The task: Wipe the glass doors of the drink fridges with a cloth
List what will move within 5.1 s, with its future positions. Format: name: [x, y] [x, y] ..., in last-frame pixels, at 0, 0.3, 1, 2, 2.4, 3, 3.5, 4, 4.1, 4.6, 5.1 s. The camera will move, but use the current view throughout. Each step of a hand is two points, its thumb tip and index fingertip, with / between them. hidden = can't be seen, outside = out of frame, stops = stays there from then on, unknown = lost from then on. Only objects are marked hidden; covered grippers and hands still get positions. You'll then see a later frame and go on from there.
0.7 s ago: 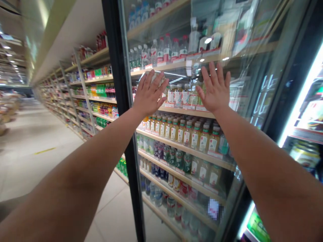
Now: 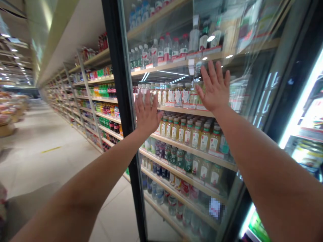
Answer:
crumpled off-white cloth: [149, 81] [146, 80] [162, 71] [202, 83] [195, 93] [202, 59] [199, 78] [202, 63] [201, 65] [197, 75] [205, 61]
left hand: [161, 106]/[153, 90] [160, 85]/[149, 70] [174, 86]/[177, 68] [170, 77]/[165, 56] [167, 82]/[164, 61] [167, 82]/[164, 61] [167, 82]/[165, 61] [167, 83]/[164, 61] [168, 85]/[166, 63] stops
right hand: [196, 87]/[200, 67] [195, 86]/[200, 67] [197, 85]/[201, 68] [197, 93]/[200, 79] [192, 102]/[189, 84] [197, 68]/[190, 61] [194, 86]/[185, 71] [195, 74]/[190, 58] [189, 83]/[181, 71] [191, 82]/[182, 72] [196, 75]/[189, 61]

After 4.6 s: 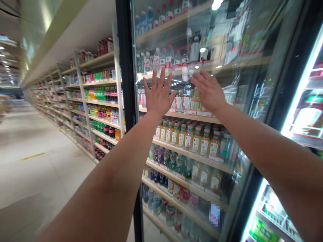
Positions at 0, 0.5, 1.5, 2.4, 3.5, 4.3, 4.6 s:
crumpled off-white cloth: [203, 83] [210, 72] hidden hidden hidden hidden hidden
left hand: [175, 91]/[174, 73] [176, 91]/[174, 74] [175, 92]/[173, 73] [171, 92]/[170, 72] [166, 89]/[155, 74] [167, 92]/[156, 74] [164, 91]/[156, 74]
right hand: [197, 90]/[189, 80] [202, 84]/[195, 71] [204, 109]/[193, 98] [199, 99]/[189, 87] [181, 85]/[170, 73] [196, 107]/[185, 95] [198, 109]/[185, 99]

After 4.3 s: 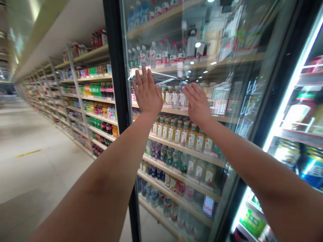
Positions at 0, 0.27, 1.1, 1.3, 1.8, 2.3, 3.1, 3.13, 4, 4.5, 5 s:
crumpled off-white cloth: hidden hidden hidden hidden hidden [164, 61] hidden hidden [188, 72] [188, 77] [188, 82]
left hand: [160, 87]/[149, 69] [158, 86]/[150, 69] [158, 87]/[150, 69] [158, 87]/[150, 69] [158, 87]/[149, 69] [159, 87]/[149, 69] [158, 87]/[151, 67] [158, 87]/[150, 67] [158, 87]/[149, 69] [164, 85]/[151, 69] [167, 84]/[152, 69]
right hand: [190, 102]/[178, 91] [192, 104]/[179, 95] [188, 107]/[176, 96] [186, 101]/[174, 92] [171, 75]/[159, 63] [163, 67]/[151, 57] [164, 68]/[153, 58] [167, 67]/[156, 56] [181, 80]/[171, 70] [182, 93]/[173, 83] [186, 87]/[177, 78]

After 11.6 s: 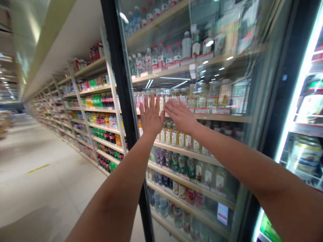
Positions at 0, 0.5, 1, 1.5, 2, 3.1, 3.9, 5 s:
left hand: [164, 110]/[159, 97] [165, 111]/[159, 97] [164, 112]/[159, 97] [165, 112]/[159, 96] [165, 112]/[158, 96] [165, 112]/[158, 96] [166, 112]/[157, 96] [167, 121]/[172, 114]
right hand: [177, 109]/[164, 101] [180, 103]/[166, 96] [195, 109]/[185, 96] [200, 119]/[190, 108] [212, 124]/[201, 116] [245, 133]/[242, 120] [218, 131]/[211, 119] [194, 115]/[191, 100]

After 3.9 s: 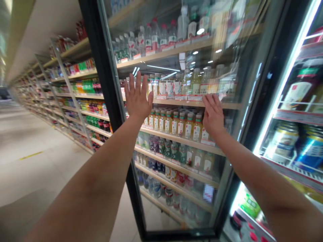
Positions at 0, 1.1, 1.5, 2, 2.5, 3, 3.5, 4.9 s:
crumpled off-white cloth: hidden [154, 97] [156, 96] [164, 76] [173, 94] [158, 83] [157, 73] [165, 97]
left hand: [154, 92]/[145, 76] [155, 102]/[160, 95] [158, 105]/[164, 98] [166, 84]/[171, 71] [172, 96]/[178, 87] [162, 92]/[167, 83] [163, 84]/[164, 70] [164, 110]/[174, 102]
right hand: [205, 114]/[198, 101] [182, 97]/[180, 82] unknown

